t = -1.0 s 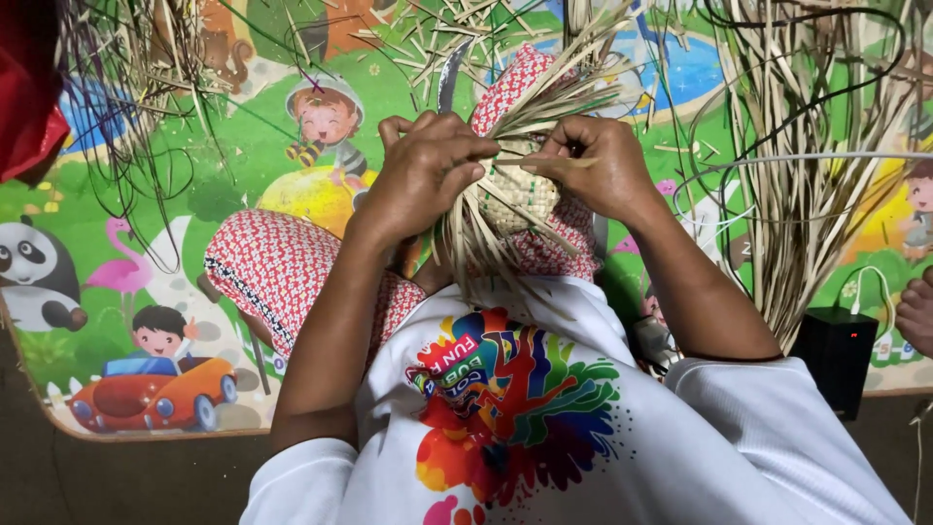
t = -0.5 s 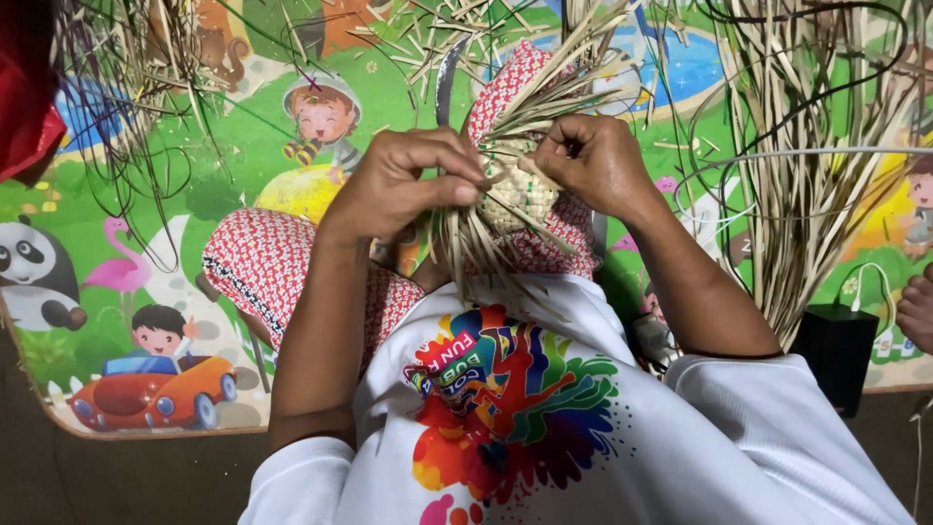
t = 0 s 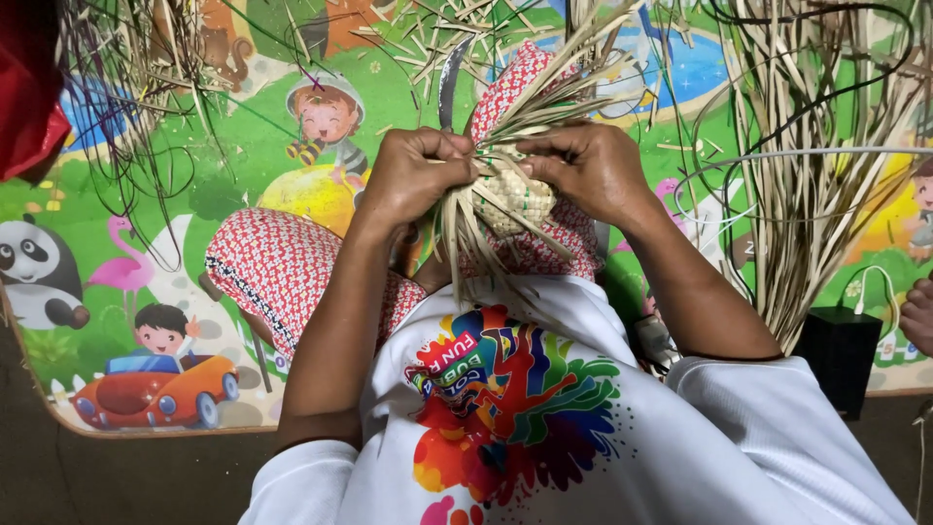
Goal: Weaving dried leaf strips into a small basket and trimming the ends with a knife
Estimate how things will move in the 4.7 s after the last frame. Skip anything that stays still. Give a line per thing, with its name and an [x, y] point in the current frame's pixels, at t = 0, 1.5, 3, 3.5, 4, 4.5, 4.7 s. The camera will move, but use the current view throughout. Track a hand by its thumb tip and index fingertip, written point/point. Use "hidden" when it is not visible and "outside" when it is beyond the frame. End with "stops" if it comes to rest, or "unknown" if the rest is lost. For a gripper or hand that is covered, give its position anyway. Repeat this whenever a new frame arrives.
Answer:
left hand: [473, 177]/[466, 173] [473, 187]/[449, 144] [471, 184]/[479, 177] [472, 180]/[463, 179] [453, 168]/[447, 173] stops

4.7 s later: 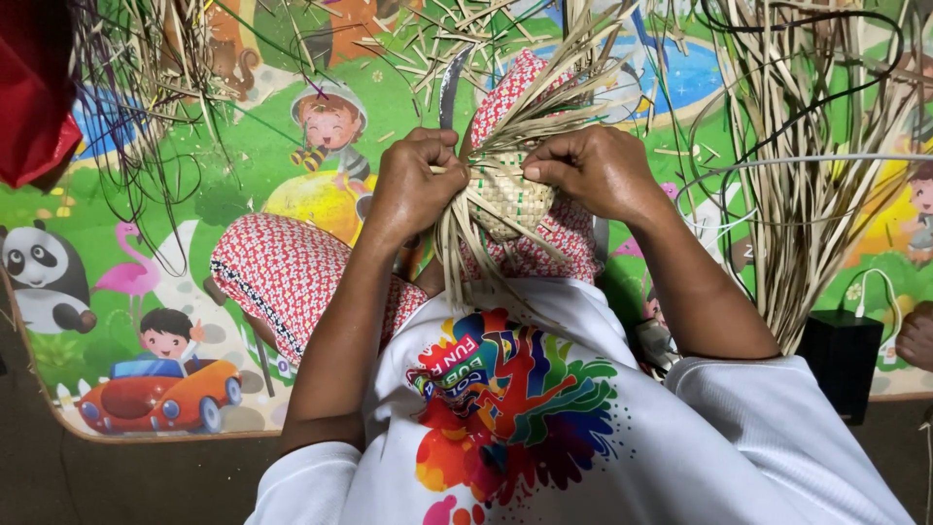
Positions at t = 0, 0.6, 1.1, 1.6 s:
left hand: [459, 175]/[457, 177] [466, 174]/[455, 173] [491, 173]/[481, 174] [485, 177]/[450, 133]

